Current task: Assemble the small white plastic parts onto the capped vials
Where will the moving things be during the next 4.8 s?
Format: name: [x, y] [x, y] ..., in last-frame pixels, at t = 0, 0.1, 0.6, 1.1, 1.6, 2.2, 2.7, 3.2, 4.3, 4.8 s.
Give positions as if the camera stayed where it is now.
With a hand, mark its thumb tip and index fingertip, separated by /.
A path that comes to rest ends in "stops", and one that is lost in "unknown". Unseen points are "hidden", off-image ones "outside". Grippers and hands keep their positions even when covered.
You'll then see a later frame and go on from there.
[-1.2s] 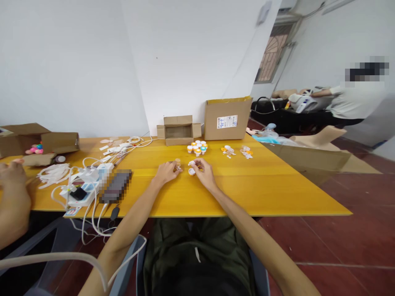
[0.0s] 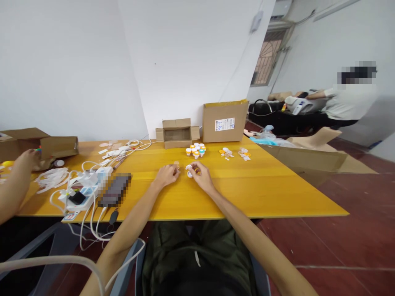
tiny white plastic insert: hidden hidden [188, 185] [188, 185] [187, 180] [184, 173] [181, 168] [183, 169] stops
left hand: [178, 173]/[177, 172] [176, 172]/[177, 172] [173, 171]/[176, 169] [190, 182]/[188, 182] [187, 180]/[185, 181] [183, 164]/[183, 171] [186, 168]/[183, 168] [186, 169]/[187, 169] [186, 170]/[184, 169] [187, 170]/[183, 170]

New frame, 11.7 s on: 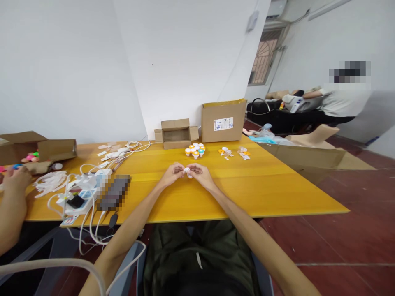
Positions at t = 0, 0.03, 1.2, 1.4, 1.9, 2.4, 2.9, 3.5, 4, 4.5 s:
white plastic top piece: [187, 170] [187, 170] [187, 171] [188, 171] [188, 171] [187, 170] [187, 171] [193, 165] [191, 169] [189, 171]
left hand: [188, 173]/[183, 173] [188, 173]/[184, 173] [189, 175]/[184, 175] [189, 175]/[185, 175] [188, 175]/[185, 176] [188, 172]/[185, 174] [188, 172]/[186, 173] [192, 177]/[191, 168] [192, 177]/[190, 173] [192, 176]/[189, 175]
right hand: [185, 172]/[186, 169] [185, 172]/[186, 170] [185, 172]/[185, 171] [185, 172]/[185, 172] [185, 173]/[185, 172] [184, 172]/[184, 170] [185, 172]/[186, 174] [191, 166]/[190, 164] [189, 171]/[187, 170] [188, 170]/[184, 171]

